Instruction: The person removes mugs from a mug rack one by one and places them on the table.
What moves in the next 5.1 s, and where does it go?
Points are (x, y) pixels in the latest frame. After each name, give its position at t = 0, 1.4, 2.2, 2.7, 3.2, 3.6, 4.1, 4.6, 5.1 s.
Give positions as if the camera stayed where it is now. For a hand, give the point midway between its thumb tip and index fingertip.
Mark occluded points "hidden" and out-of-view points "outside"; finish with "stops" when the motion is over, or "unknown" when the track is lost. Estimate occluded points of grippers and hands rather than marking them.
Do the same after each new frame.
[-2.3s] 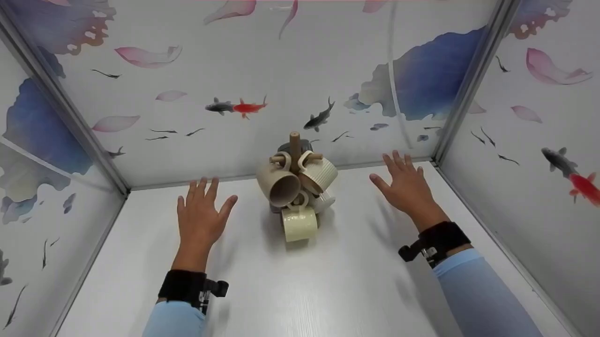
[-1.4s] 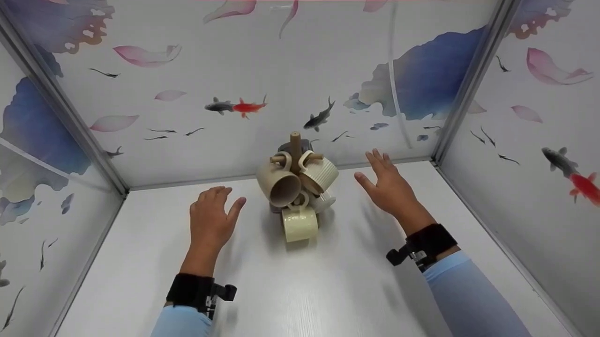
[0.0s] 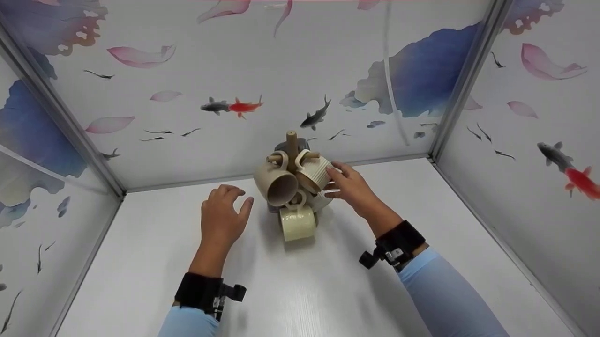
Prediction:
cream ribbed mug: (314, 171) (315, 171) (323, 168) (330, 170) (333, 166) (323, 168) (311, 180) (300, 191) (278, 209)
left hand: (254, 197) (301, 174) (308, 176) (310, 174) (310, 170) (305, 174) (306, 189) (302, 192) (284, 207)
right hand: (333, 167) (324, 170) (332, 167) (338, 166) (336, 163) (326, 168) (315, 178) (304, 189) (284, 208)

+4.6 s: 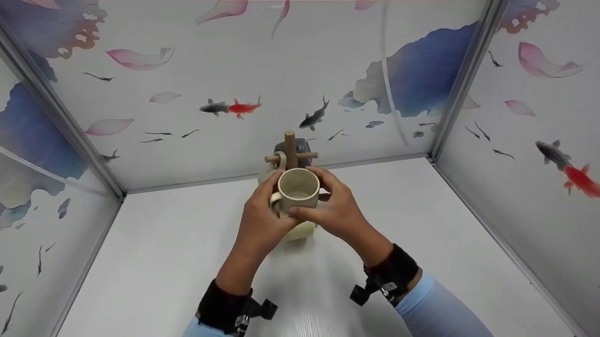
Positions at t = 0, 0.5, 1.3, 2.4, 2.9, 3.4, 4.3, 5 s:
cream ribbed mug: (298, 191) (277, 209) (245, 229) (231, 243) (228, 248) (227, 251) stops
left hand: (300, 192) (283, 207) (255, 230) (237, 242) (231, 247) (230, 251) (228, 249) (232, 247)
right hand: (303, 189) (282, 208) (268, 230) (286, 224) (293, 219) (296, 216) (298, 211) (301, 208)

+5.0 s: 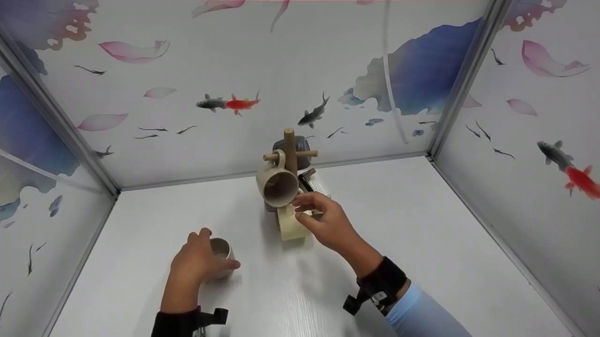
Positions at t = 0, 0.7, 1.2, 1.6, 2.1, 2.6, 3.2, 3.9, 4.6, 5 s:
cream ribbed mug: (221, 254) hidden hidden hidden hidden hidden hidden (224, 267) stops
beige-brown mug: (277, 184) (277, 184) (278, 185) (277, 184) (277, 185) (278, 184) (274, 183) (267, 186) (263, 189) (261, 191)
left hand: (229, 246) (256, 191) (263, 183) (266, 184) (270, 188) (272, 186) (267, 185) (261, 188) (255, 194) (257, 200)
right hand: (300, 208) (303, 182) (291, 191) (285, 191) (283, 188) (281, 187) (277, 186) (271, 187) stops

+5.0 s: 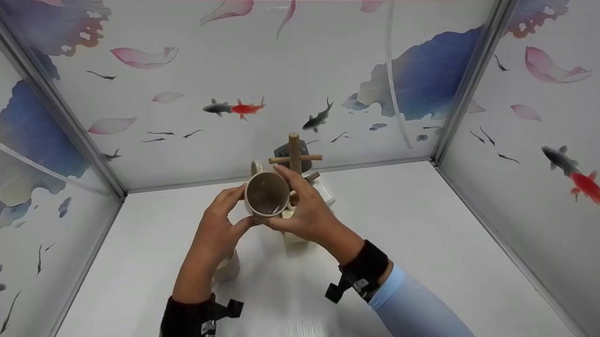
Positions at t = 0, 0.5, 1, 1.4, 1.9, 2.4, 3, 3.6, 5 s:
beige-brown mug: (266, 194) (270, 210) (269, 230) (269, 240) (265, 245) (262, 248) (264, 251) (264, 253) (264, 256)
left hand: (262, 202) (267, 220) (269, 239) (269, 250) (265, 256) (262, 258) (261, 261) (262, 262) (265, 252)
right hand: (273, 194) (278, 208) (275, 228) (275, 237) (269, 244) (266, 249) (266, 251) stops

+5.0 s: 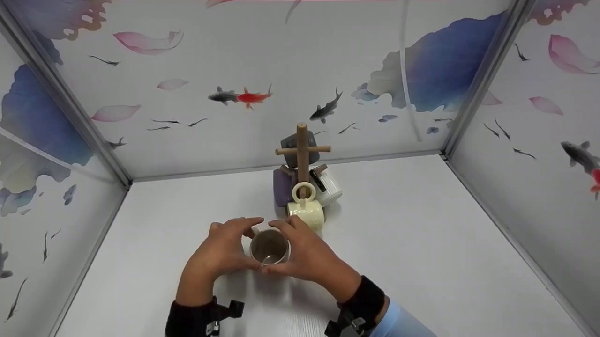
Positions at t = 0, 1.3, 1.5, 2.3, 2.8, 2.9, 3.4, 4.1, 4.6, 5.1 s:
beige-brown mug: (270, 248) (274, 247) (272, 247) (262, 251) (262, 251) (262, 251) (280, 258) stops
left hand: (271, 245) (269, 249) (268, 251) (256, 246) (255, 247) (255, 246) (262, 225) (297, 212) (299, 221) (297, 220)
right hand: (271, 247) (290, 242) (286, 247) (275, 246) (273, 244) (273, 244) (289, 232) (322, 212) stops

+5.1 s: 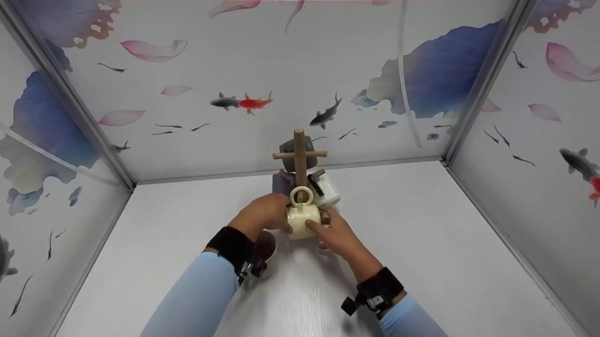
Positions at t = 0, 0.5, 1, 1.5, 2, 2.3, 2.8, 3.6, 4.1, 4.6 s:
left hand: (294, 224) (294, 225) (295, 224) (295, 229) (297, 230) (299, 228) (312, 214) (312, 215) (312, 219) (308, 218)
right hand: (317, 214) (315, 215) (314, 213) (314, 214) (315, 214) (317, 211) (323, 206) (323, 210) (318, 213) (327, 207)

